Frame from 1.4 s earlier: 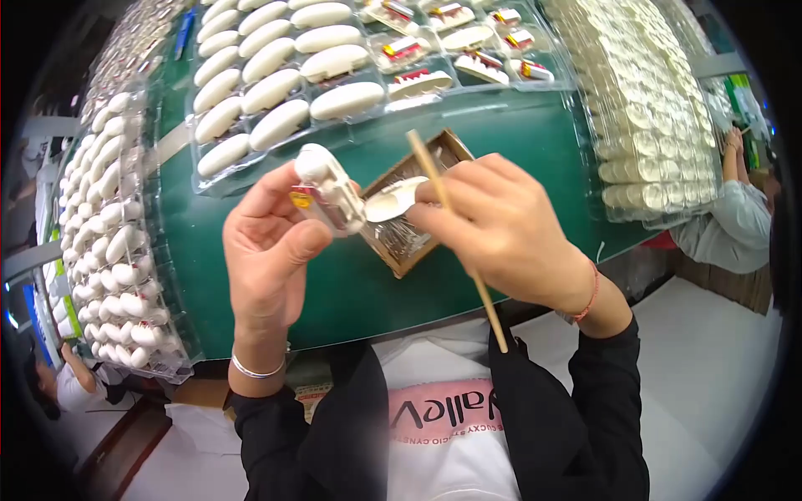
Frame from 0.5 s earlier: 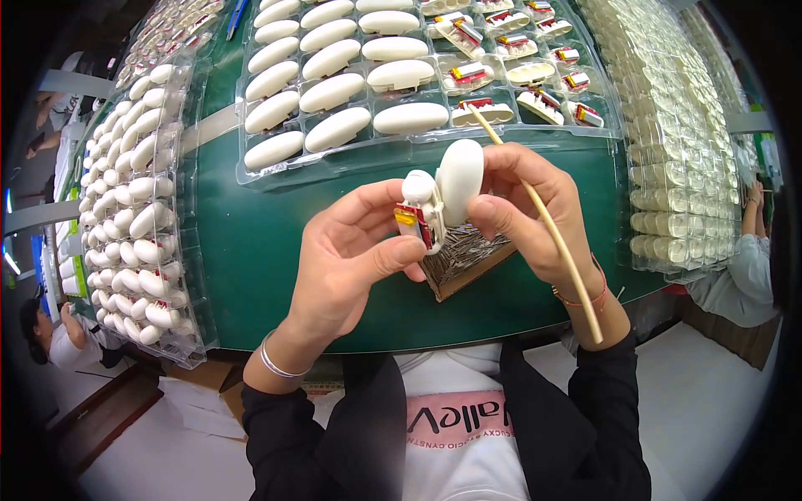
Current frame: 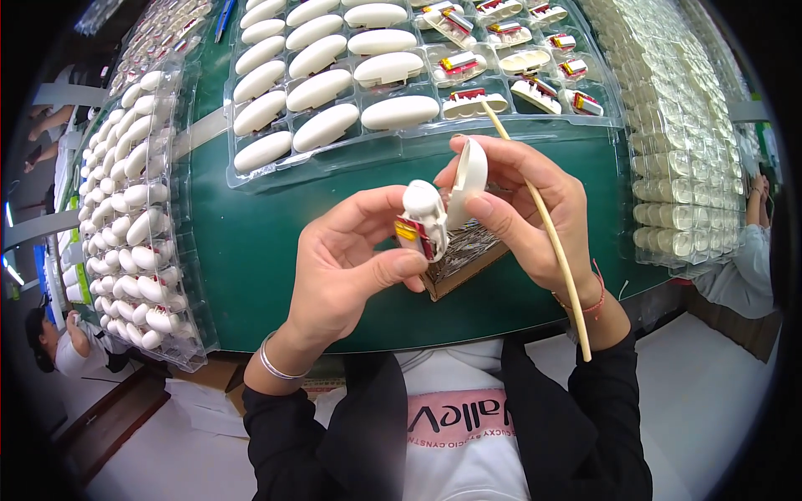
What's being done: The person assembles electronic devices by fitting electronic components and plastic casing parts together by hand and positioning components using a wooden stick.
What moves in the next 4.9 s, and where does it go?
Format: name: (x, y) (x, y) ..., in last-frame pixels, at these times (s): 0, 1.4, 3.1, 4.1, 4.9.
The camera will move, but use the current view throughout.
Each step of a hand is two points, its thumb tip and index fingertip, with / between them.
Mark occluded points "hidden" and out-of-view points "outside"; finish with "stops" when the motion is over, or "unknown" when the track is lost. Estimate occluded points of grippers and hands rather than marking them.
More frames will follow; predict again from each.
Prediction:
wooden stick: (551, 228) (547, 236) (530, 251) (486, 242) (480, 242)
white electronic module with battery: (422, 222) (425, 224) (431, 237) (390, 202) (379, 207)
white oval plastic lid: (467, 182) (469, 212) (433, 215) (389, 178) (383, 186)
left hand: (421, 261)/(419, 191) (407, 265)/(418, 192) (443, 258)/(418, 191) (412, 231)/(370, 163) (405, 231)/(376, 176)
right hand: (470, 197)/(461, 141) (470, 233)/(457, 167) (462, 231)/(438, 190) (468, 233)/(474, 212) (460, 226)/(460, 217)

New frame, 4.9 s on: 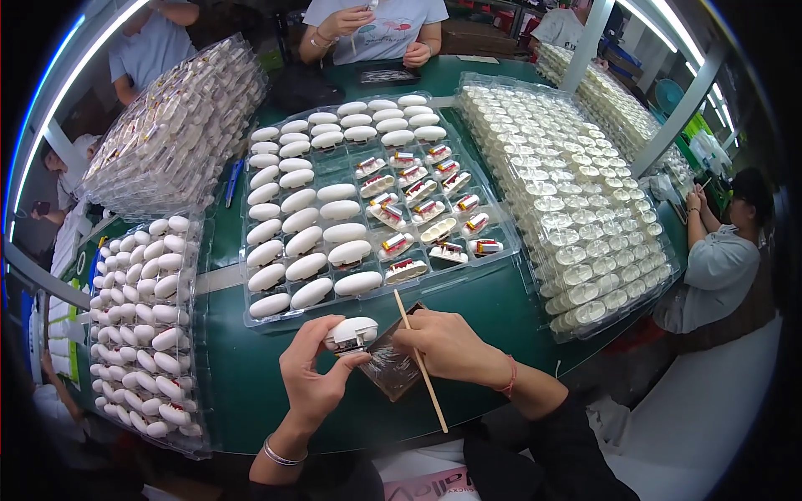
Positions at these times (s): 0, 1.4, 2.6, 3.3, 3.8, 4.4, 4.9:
wooden stick: (421, 361) (459, 340) (452, 351) (450, 356) (437, 359) (432, 360) (441, 301)
white electronic module with battery: (351, 342) (383, 355) (377, 353) (381, 360) (371, 353) stops
white oval plastic lid: (352, 329) (379, 341) (377, 340) (382, 347) (371, 339) stops
thin metal pin: hidden hidden (406, 347) (397, 347) (387, 339) stops
left hand: (367, 356)/(348, 323) (392, 371)/(376, 330) (390, 371)/(374, 332) (394, 375)/(376, 335) (386, 367)/(364, 330) (379, 361)/(356, 325) (380, 368)/(359, 329)
right hand: (407, 352)/(405, 346) (416, 331)/(416, 331) (402, 357)/(409, 344) (399, 355)/(405, 339) (392, 355)/(392, 334) (391, 351)/(386, 327) (443, 288)/(412, 304)

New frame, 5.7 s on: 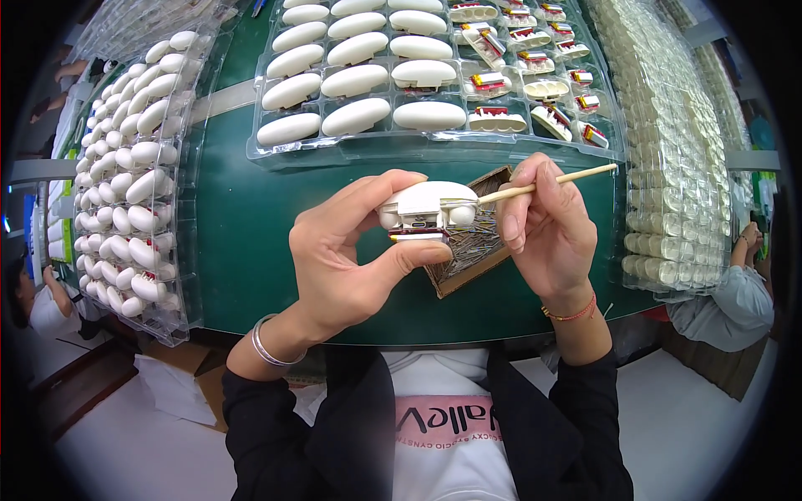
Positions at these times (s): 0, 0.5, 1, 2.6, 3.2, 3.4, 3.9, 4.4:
wooden stick: (548, 183) (560, 188) (560, 205) (553, 205) (557, 200) (571, 212) (589, 202) (525, 254)
white electronic module with battery: (424, 220) (417, 218) (436, 239) (428, 233) (433, 238) (433, 235) (432, 238) (450, 213)
white oval plastic lid: (430, 197) (423, 195) (446, 215) (437, 208) (443, 211) (443, 210) (441, 212) (444, 193)
left hand: (440, 251)/(421, 181) (435, 246)/(411, 182) (447, 261)/(426, 196) (443, 255)/(423, 185) (447, 259)/(432, 192) (449, 259)/(429, 186) (449, 262)/(427, 193) (437, 235)/(428, 173)
right hand: (557, 163)/(519, 182) (554, 186)/(519, 188) (536, 219)/(505, 217) (539, 201)/(506, 205) (543, 202)/(512, 207) (550, 211)/(520, 211) (576, 197)/(536, 199) (457, 231)/(464, 192)

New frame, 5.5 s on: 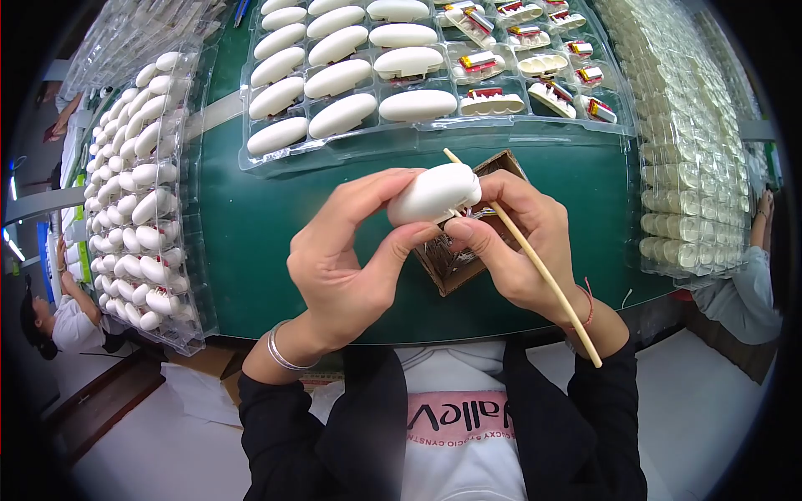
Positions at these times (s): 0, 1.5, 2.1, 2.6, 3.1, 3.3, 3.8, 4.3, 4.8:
wooden stick: (529, 253) (541, 257) (540, 252) (535, 226) (524, 228) (531, 223) (554, 226) (589, 223) (559, 217)
white electronic module with battery: (444, 212) (457, 220) (448, 204) (431, 151) outside outside (443, 28) (507, 108) (455, 165)
white oval plastic lid: (434, 193) (446, 193) (433, 178) (426, 134) outside outside stops
white electronic module with battery: (490, 101) (490, 101) (490, 101) (490, 101) (490, 101) (490, 101) (490, 101) (503, 108) (456, 165)
left hand: (430, 229)/(410, 174) (428, 229)/(427, 192) (413, 211)/(414, 179) (419, 165)/(416, 116) outside outside (453, 4)/outside (497, 104)/(493, 93) (428, 153)/(446, 138)
right hand: (447, 231)/(455, 207) (445, 250)/(472, 224) (449, 238)/(474, 220) (471, 191)/(477, 151) (475, 181)/(473, 147) (478, 177)/(474, 141) (504, 174)/(495, 153) (561, 159)/(533, 146) (494, 181)/(482, 144)

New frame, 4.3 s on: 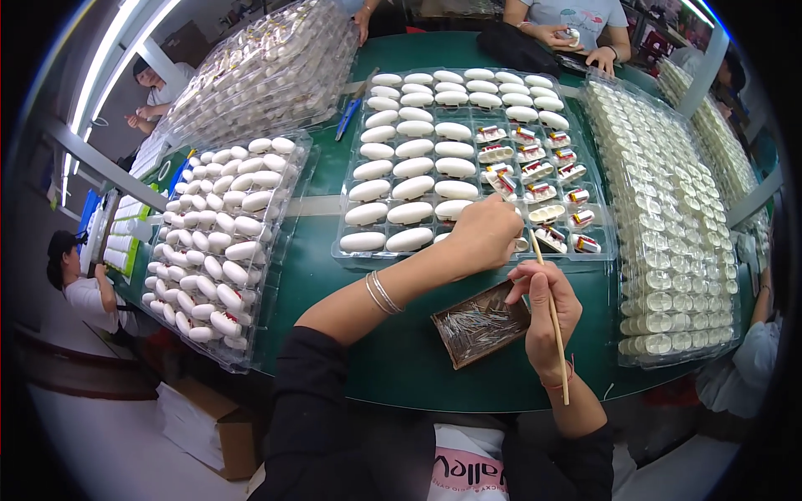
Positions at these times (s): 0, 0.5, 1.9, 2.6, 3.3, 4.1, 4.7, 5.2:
wooden stick: (554, 316) (535, 313) (500, 327) (619, 368) (713, 261) (544, 306) (533, 309) (539, 315)
white electronic module with battery: (518, 244) (474, 279) hidden hidden hidden hidden hidden hidden
white electronic module with battery: (515, 244) (474, 279) (450, 298) (470, 354) (471, 329) (464, 315) (461, 306) (458, 305)
left hand: (511, 241)/(510, 233) (459, 269)/(471, 262) (446, 316)/(454, 284) (461, 371)/(472, 336) (470, 351)/(469, 310) (459, 345)/(468, 299) (457, 329)/(468, 290) (449, 315)/(461, 284)
right hand: (536, 277)/(522, 269) (496, 290)/(491, 268) (481, 317)/(474, 293) (595, 337)/(606, 321) (716, 244)/(712, 240) (493, 316)/(496, 295) (491, 302)/(488, 266) (494, 311)/(491, 273)

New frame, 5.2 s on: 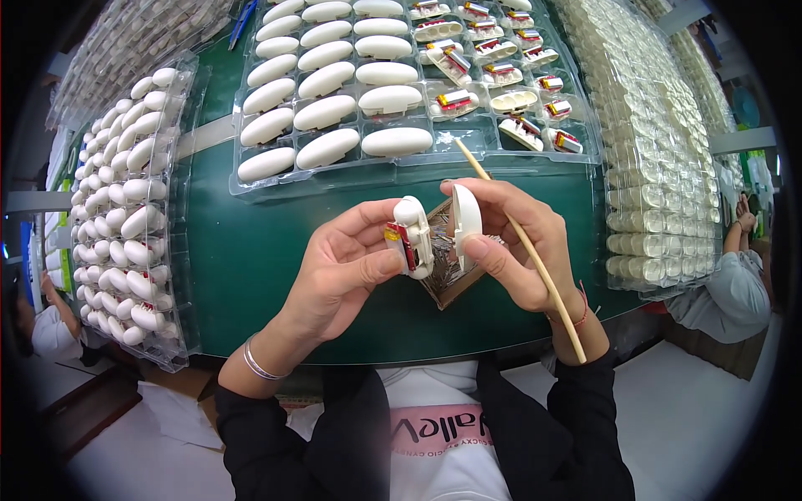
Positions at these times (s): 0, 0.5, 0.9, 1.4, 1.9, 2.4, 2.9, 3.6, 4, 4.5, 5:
wooden stick: (531, 248) (522, 259) (514, 260) (506, 261) (504, 257) (504, 259) (497, 274) (458, 279) (504, 276) (486, 278) (524, 253)
white electronic module with battery: (409, 238) (412, 248) (412, 254) (413, 265) (413, 255) (417, 255) (416, 260) (376, 222) (374, 227) (403, 249) (405, 235)
white oval plastic lid: (466, 223) (456, 228) (452, 234) (439, 239) (433, 230) (427, 233) (424, 243) (383, 198) (380, 205) (412, 225) (410, 216)
thin metal pin: hidden hidden hidden hidden hidden hidden hidden hidden (434, 258) (445, 239) (457, 219)
left hand: (397, 259)/(409, 205) (402, 282)/(410, 212) (408, 296)/(409, 221) (414, 307)/(408, 247) (413, 291)/(407, 235) (420, 279)/(405, 209) (426, 279)/(419, 222) (390, 245)/(364, 183) (393, 251)/(366, 190) (408, 277)/(399, 202) (416, 264)/(409, 205)
right hand: (465, 245)/(453, 187) (450, 257)/(453, 196) (450, 263)/(449, 204) (451, 261)/(431, 218) (448, 249)/(422, 210) (444, 252)/(420, 219) (439, 267)/(423, 222) (441, 262)/(447, 247) (449, 256)/(452, 250) (448, 256)/(456, 250) (473, 222)/(476, 220)

